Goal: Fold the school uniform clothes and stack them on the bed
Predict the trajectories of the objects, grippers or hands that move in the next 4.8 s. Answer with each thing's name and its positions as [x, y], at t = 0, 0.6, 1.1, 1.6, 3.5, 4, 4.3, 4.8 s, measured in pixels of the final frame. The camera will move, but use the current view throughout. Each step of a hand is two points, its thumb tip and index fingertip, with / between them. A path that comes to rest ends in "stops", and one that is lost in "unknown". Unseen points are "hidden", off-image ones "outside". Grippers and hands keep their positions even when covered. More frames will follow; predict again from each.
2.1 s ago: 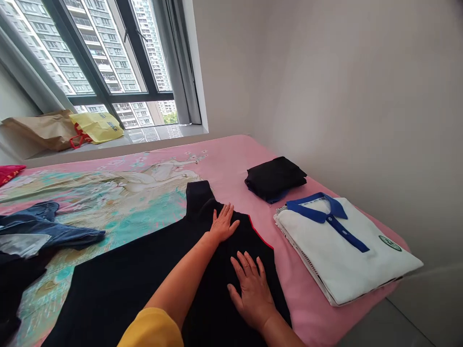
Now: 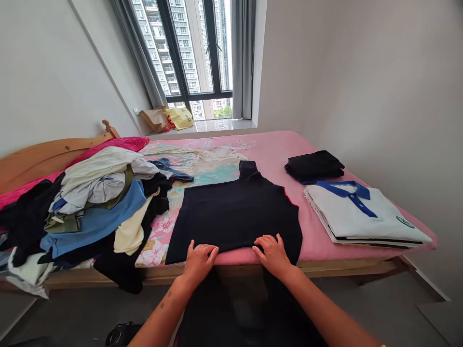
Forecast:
navy long-sleeved top with red neck trim: [235, 216] [234, 218] [234, 218] [230, 217] [229, 218] [231, 201] stops
left hand: [218, 250]/[220, 248] [218, 247]/[217, 236] [179, 267]/[184, 252] [174, 265]/[178, 252] [173, 261]/[180, 251] [175, 227]/[174, 225] [187, 213]/[186, 215] [183, 222]/[182, 227]
right hand: [255, 251]/[253, 243] [268, 298]/[260, 273] unknown

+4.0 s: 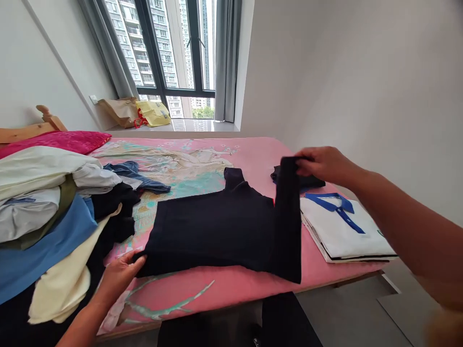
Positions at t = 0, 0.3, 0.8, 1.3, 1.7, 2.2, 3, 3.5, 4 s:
left hand: [142, 267]/[141, 262] [161, 240]/[159, 242] [155, 258]/[153, 262] [152, 258]/[148, 253] [188, 271]/[187, 251] [213, 265]/[216, 248] [209, 266]/[210, 246] [185, 260]/[183, 244] [182, 251]/[180, 240]
right hand: [303, 160]/[299, 161] [280, 184]/[281, 186] [284, 238]/[288, 238] [282, 239]/[284, 237] [289, 234]/[290, 234] [223, 266]/[224, 244] [288, 243]/[288, 233] [254, 260]/[246, 244] [247, 259]/[237, 237]

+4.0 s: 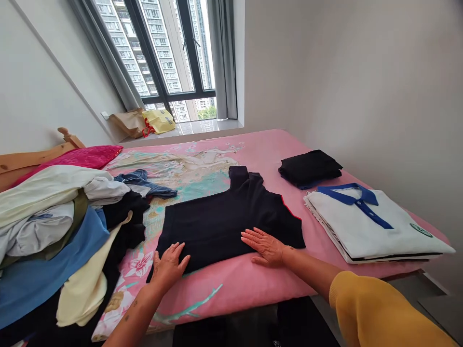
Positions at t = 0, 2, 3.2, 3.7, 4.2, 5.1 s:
left hand: [188, 254]/[186, 243] [164, 250]/[172, 241] [169, 249]/[169, 254] [174, 247]/[173, 253] [174, 252]/[173, 252] [190, 254]/[196, 242]
right hand: [254, 261]/[242, 239] [253, 263]/[248, 240] [253, 263]/[248, 239] [250, 254]/[253, 243] unknown

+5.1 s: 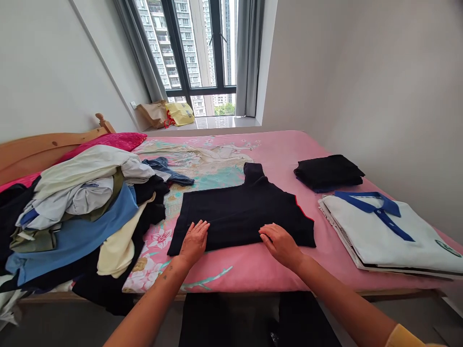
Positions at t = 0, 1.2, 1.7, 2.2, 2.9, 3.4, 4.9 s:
navy long-sleeved top with red neck trim: [242, 215] [246, 215] [243, 216] [241, 212] [245, 228] [247, 241] [245, 231]
left hand: [206, 233]/[211, 224] [195, 223]/[194, 224] [194, 227]/[192, 221] [190, 252]/[201, 237] [181, 257]/[199, 246] [198, 274]/[213, 257] [233, 191]/[232, 192]
right hand: [262, 235]/[260, 233] [259, 236]/[258, 221] [243, 237]/[241, 222] [292, 244]/[278, 228] [322, 253]/[298, 242] [292, 275]/[281, 253] [257, 219]/[252, 208]

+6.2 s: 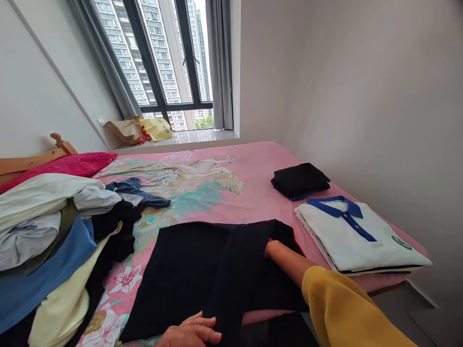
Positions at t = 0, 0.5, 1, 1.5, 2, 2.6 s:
navy long-sleeved top with red neck trim: hidden [223, 270] [222, 275] [227, 277] [229, 276] [223, 281]

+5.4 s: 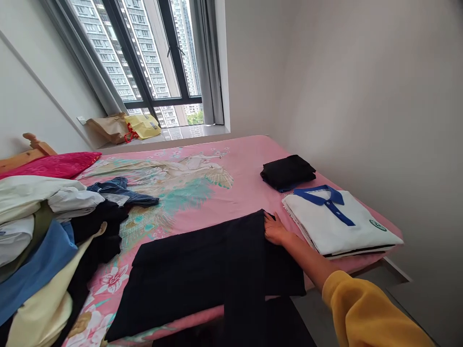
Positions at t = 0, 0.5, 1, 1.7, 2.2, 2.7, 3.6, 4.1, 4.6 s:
navy long-sleeved top with red neck trim: [210, 267] [213, 266] [217, 264] [215, 280] [215, 281] stops
right hand: [261, 231]/[256, 222] [243, 218]/[242, 209] [235, 231]/[237, 220] [237, 233]/[238, 222] outside outside outside outside outside

